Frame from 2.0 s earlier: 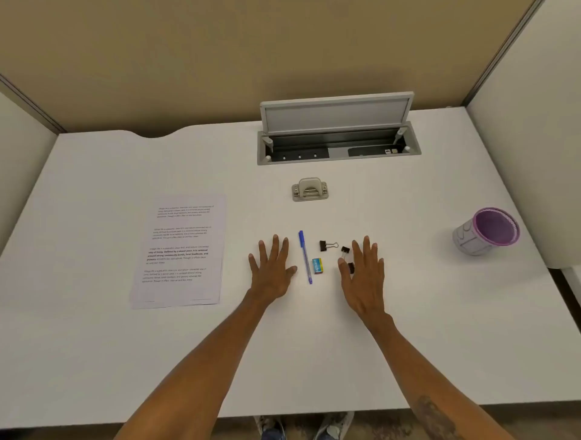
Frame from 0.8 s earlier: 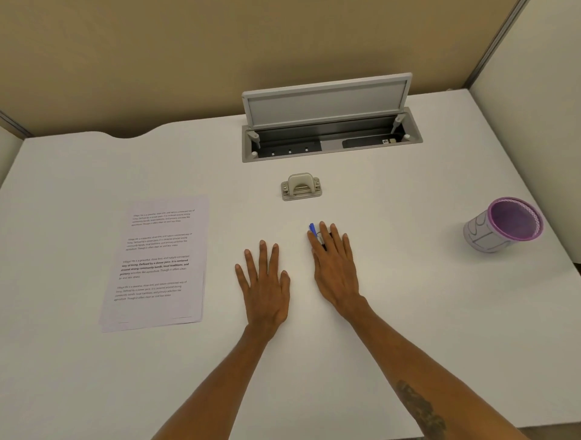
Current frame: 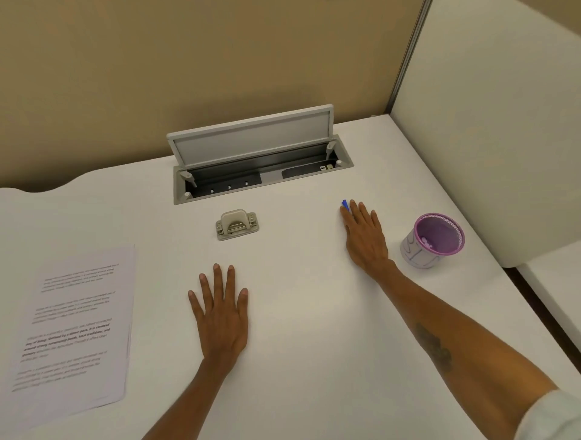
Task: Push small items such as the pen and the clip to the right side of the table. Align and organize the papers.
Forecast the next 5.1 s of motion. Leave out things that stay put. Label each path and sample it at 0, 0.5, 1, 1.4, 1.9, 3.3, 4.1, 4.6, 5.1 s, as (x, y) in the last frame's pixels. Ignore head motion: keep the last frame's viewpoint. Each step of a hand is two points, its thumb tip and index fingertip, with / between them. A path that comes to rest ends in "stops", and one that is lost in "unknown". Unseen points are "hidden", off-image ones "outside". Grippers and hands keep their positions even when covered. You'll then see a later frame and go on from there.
blue pen, eraser and binder clips: (346, 206) (365, 196) (373, 192) (404, 226) (389, 216) stops
stack of printed papers: (73, 331) (73, 331) (73, 331) (73, 331) (73, 331) (73, 328) (129, 309) (158, 312) (165, 310)
left hand: (241, 293)/(226, 269) (241, 293)/(226, 269) (240, 292)/(226, 268) (239, 292)/(225, 269) (221, 303)/(210, 280) (36, 375)/(3, 363) (40, 360)/(37, 351) (87, 355)/(98, 372) (110, 363)/(97, 348)
right hand: (354, 226)/(349, 204) (371, 217)/(368, 192) (378, 216)/(373, 190) (380, 215)/(376, 190) (302, 251)/(300, 234) (85, 345)/(117, 325) (161, 335)/(176, 303) (194, 333)/(205, 300) (204, 329)/(217, 292)

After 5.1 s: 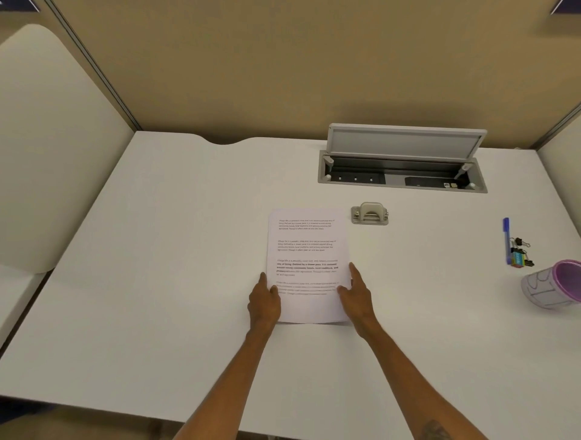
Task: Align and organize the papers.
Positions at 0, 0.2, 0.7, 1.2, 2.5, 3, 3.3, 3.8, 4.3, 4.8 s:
stack of printed papers: (308, 263) (307, 263) (304, 256) (323, 289) (344, 290) (342, 290) (344, 282) (324, 284) (324, 292) (331, 297)
left hand: (274, 287)/(261, 273) (277, 290)/(263, 273) (282, 293)/(272, 278) (278, 279)/(265, 272) (289, 281)/(279, 260) (282, 272)/(278, 267) (272, 275)/(281, 279) (293, 290)/(278, 274) (287, 283)/(274, 267) (294, 284)/(288, 264)
right hand: (341, 288)/(352, 264) (342, 291)/(352, 264) (339, 300)/(344, 295) (370, 314)/(369, 298) (396, 301)/(407, 283) (395, 301)/(398, 291) (390, 306)/(394, 299) (374, 306)/(378, 301) (370, 298)/(368, 276) (365, 288)/(366, 281)

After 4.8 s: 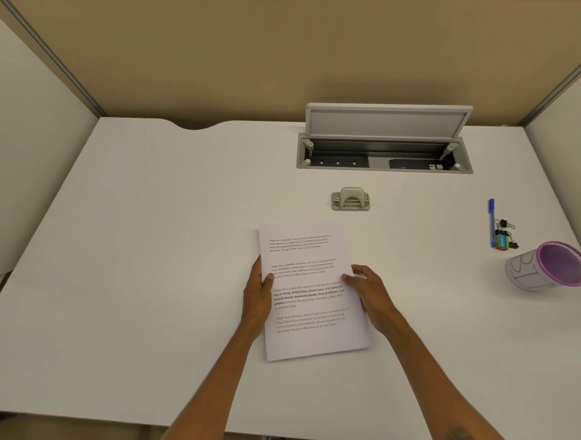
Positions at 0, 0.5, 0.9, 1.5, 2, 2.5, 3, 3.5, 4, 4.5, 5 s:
stack of printed papers: (310, 289) (316, 289) (352, 291) (341, 278) (336, 275) (338, 277) (342, 275) (340, 272) (340, 273) (341, 272) (355, 249)
left hand: (269, 276)/(264, 255) (278, 270)/(273, 251) (288, 274)/(297, 284) (290, 283)/(282, 269) (283, 271)/(275, 255) (280, 267)/(272, 252) (277, 258)/(274, 252) (278, 253)/(274, 247) (277, 253)/(273, 246) (279, 253)/(275, 245) (297, 232)/(291, 223)
right hand: (344, 277)/(346, 271) (350, 279)/(349, 268) (382, 304)/(384, 294) (389, 300)/(392, 291) (396, 274)/(399, 258) (398, 280)/(402, 262) (406, 262)/(403, 257) (405, 263)/(403, 255) (403, 263)/(405, 252) (404, 265)/(405, 254) (414, 241)/(416, 231)

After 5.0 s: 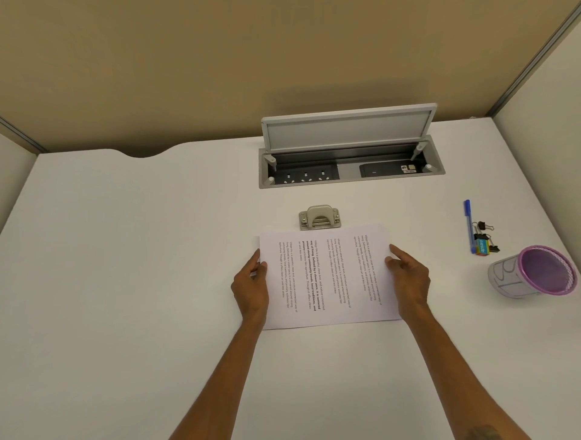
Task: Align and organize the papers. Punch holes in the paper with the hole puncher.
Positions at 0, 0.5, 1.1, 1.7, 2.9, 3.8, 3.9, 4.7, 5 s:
stack of printed papers: (328, 276) (326, 270) (324, 265) (324, 263) (325, 264) (324, 265) (324, 263) (323, 268) (318, 282)
left hand: (263, 264)/(256, 254) (262, 258)/(255, 248) (260, 253)/(256, 246) (261, 252)/(257, 248) (262, 252)/(260, 248) (262, 252)/(260, 248) (262, 252)/(260, 248) (265, 257)/(261, 253) (258, 270)/(254, 267)
right hand: (390, 259)/(391, 247) (388, 254)/(390, 243) (387, 250)/(388, 242) (388, 248)/(388, 242) (299, 236)/(315, 205) (294, 235)/(313, 205) (291, 234)/(313, 204) (304, 243)/(315, 207) (315, 239)/(315, 206)

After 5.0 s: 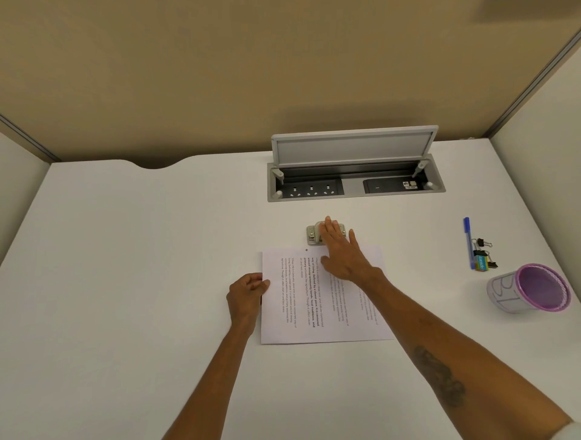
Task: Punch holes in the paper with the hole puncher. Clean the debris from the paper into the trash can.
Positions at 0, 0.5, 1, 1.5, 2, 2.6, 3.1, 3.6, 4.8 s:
stack of printed papers: (325, 294) (319, 303) (331, 315) (343, 350) (335, 340) (330, 335) (324, 312) (321, 288) (320, 295)
left hand: (267, 282)/(264, 278) (262, 303)/(258, 299) (275, 333)/(271, 325) (273, 327)/(286, 335) (297, 334)/(297, 326) (292, 330)/(282, 310) (283, 317)/(280, 308) (278, 305)/(270, 293) (281, 303)/(272, 286)
right hand: (323, 252)/(323, 221) (386, 317)/(377, 316) (373, 333)/(364, 337) (383, 349)/(385, 338) (375, 331)/(378, 311) (374, 335)/(380, 314) (368, 315)/(364, 312) (369, 309)/(369, 302) (357, 315)/(362, 292)

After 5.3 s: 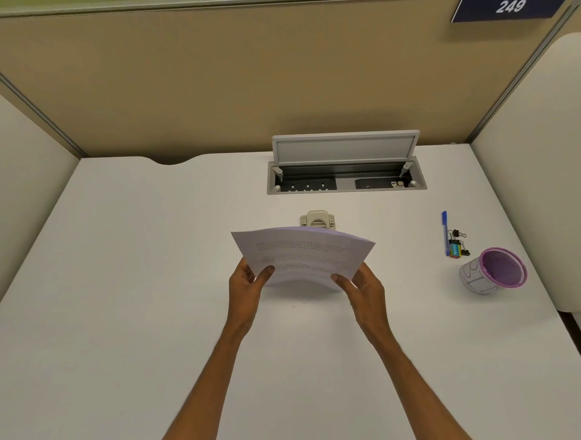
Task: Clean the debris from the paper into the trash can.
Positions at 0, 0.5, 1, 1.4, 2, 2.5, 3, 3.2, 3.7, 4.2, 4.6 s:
stack of printed papers: (302, 257) (301, 253) (277, 227) (220, 259) (205, 273) stops
left hand: (271, 268)/(263, 251) (264, 264)/(262, 250) (236, 240)/(236, 237) (179, 259)/(178, 257) (167, 277)/(165, 275) (169, 279)/(159, 275) (250, 280)/(252, 271) (283, 286)/(287, 277) (285, 299)/(286, 276) (302, 305)/(288, 282) (277, 291)/(273, 273)
right hand: (335, 275)/(339, 256) (343, 272)/(340, 259) (321, 242)/(320, 232) (255, 260)/(255, 255) (237, 274)/(235, 270) (238, 273)/(241, 269) (282, 279)/(277, 272) (307, 289)/(296, 268) (330, 307)/(330, 286) (322, 308)/(335, 286) (349, 294)/(351, 273)

